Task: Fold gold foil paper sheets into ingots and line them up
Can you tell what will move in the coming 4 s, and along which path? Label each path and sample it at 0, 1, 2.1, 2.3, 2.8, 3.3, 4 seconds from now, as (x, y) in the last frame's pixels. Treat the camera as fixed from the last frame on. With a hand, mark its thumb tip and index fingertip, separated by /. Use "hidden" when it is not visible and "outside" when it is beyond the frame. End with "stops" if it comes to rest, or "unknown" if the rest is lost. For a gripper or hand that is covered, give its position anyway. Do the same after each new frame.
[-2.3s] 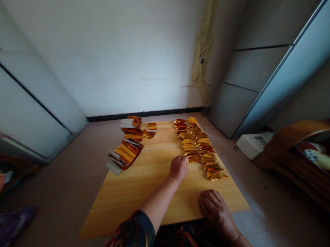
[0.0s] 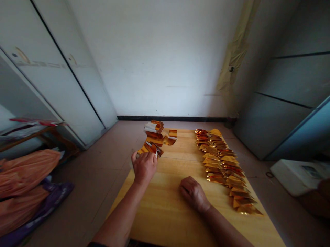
gold foil paper sheet with white back: (138, 156) (173, 170) (179, 162) (179, 185) (182, 172) (179, 183) (179, 179)
left hand: (154, 157)/(155, 160) (173, 184)/(177, 184) (170, 165)/(175, 164) (169, 185)/(174, 186) (171, 171)/(175, 171) (169, 195)/(173, 196) (175, 177)/(171, 165)
right hand: (181, 186)/(181, 191) (184, 172)/(183, 172) (187, 164)/(184, 164) (186, 186)/(182, 187) (186, 170)/(186, 162) (189, 183)/(182, 177) (186, 174)/(185, 176)

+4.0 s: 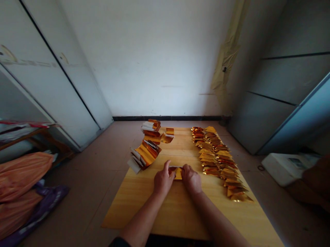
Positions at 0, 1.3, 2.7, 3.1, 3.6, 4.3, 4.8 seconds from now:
left hand: (173, 172)/(169, 162) (169, 173)/(172, 171) (169, 175)/(174, 170) (169, 176)/(175, 173) (170, 174)/(174, 170) (171, 174)/(175, 170) (172, 179)/(175, 170)
right hand: (183, 169)/(183, 171) (184, 168)/(183, 169) (184, 169)/(183, 168) (184, 168)/(183, 168) (185, 169)/(183, 169) (186, 171)/(184, 172) (180, 178)/(182, 176)

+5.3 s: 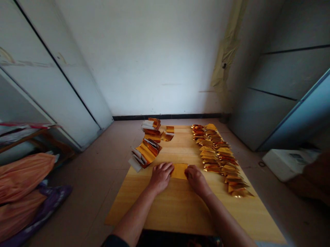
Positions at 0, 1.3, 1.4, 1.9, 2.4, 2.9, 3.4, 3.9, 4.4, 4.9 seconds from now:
gold foil paper sheet with white back: (179, 171) (180, 171) (178, 172) (180, 173) (176, 179) (175, 177) (177, 180) (176, 178) stops
left hand: (168, 175)/(176, 167) (175, 176)/(176, 170) (173, 175)/(174, 173) (175, 170)/(178, 164) (177, 168)/(176, 168) (176, 169)/(176, 162) (175, 171)/(177, 160) (173, 173)/(172, 176) (172, 171)/(169, 176) (170, 170)/(170, 169)
right hand: (191, 175)/(185, 176) (184, 176)/(183, 176) (185, 176)/(184, 176) (184, 177)/(181, 174) (184, 176)/(180, 171) (184, 177)/(180, 172) (181, 168)/(182, 165) (181, 165)/(182, 168) (181, 164)/(180, 167) (180, 164)/(180, 166)

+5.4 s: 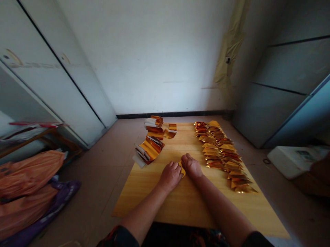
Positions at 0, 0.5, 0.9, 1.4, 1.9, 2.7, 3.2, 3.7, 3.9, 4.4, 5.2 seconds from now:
gold foil paper sheet with white back: (182, 169) (181, 167) (183, 168) (182, 169) (182, 168) (180, 164) (175, 165) (178, 164) (177, 164) (173, 165) (174, 166)
left hand: (180, 172)/(180, 172) (181, 175)/(181, 170) (181, 175)/(181, 169) (175, 178)/(182, 168) (179, 178)/(181, 169) (177, 172)/(181, 168) (168, 167)/(173, 163) (168, 171)/(175, 165) (168, 171)/(175, 166) (168, 169)/(170, 171) (168, 165)/(169, 163)
right hand: (183, 161)/(183, 161) (186, 169)/(184, 167) (190, 170)/(184, 163) (189, 167)/(184, 167) (187, 172)/(184, 170) (185, 171)/(181, 165) (181, 163)/(180, 161) (183, 164)/(181, 158) (186, 168)/(182, 167) (181, 162)/(180, 163) (183, 162)/(181, 162)

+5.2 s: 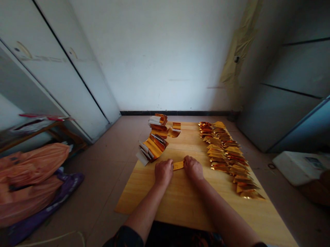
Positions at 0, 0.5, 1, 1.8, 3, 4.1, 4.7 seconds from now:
left hand: (171, 164)/(172, 162) (173, 165)/(173, 166) (175, 172)/(178, 173) (174, 177)/(176, 176) (174, 169)/(175, 164) (173, 169)/(174, 172) (175, 169)/(173, 169)
right hand: (187, 162)/(185, 162) (187, 162)/(185, 162) (186, 162)/(184, 164) (189, 166)/(185, 164) (187, 165)/(184, 164) (189, 167)/(190, 170) (189, 165)/(191, 167)

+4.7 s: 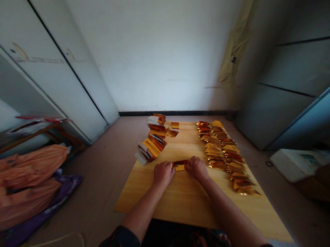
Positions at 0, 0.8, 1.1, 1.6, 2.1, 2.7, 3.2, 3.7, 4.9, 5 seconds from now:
left hand: (173, 168)/(171, 168) (174, 172)/(177, 174) (174, 177)/(178, 174) (174, 177)/(177, 174) (176, 167)/(175, 167) (176, 168)/(177, 165) (178, 169)/(178, 164) (178, 169)/(177, 160) (173, 170)/(177, 164) (174, 171)/(180, 165)
right hand: (187, 164)/(189, 166) (186, 164)/(185, 166) (180, 170)/(184, 167) (191, 164)/(187, 162) (186, 171)/(183, 168) (186, 167)/(183, 162) (185, 167)/(184, 165) (185, 168)/(184, 167) (187, 169)/(184, 170) (187, 170)/(184, 171)

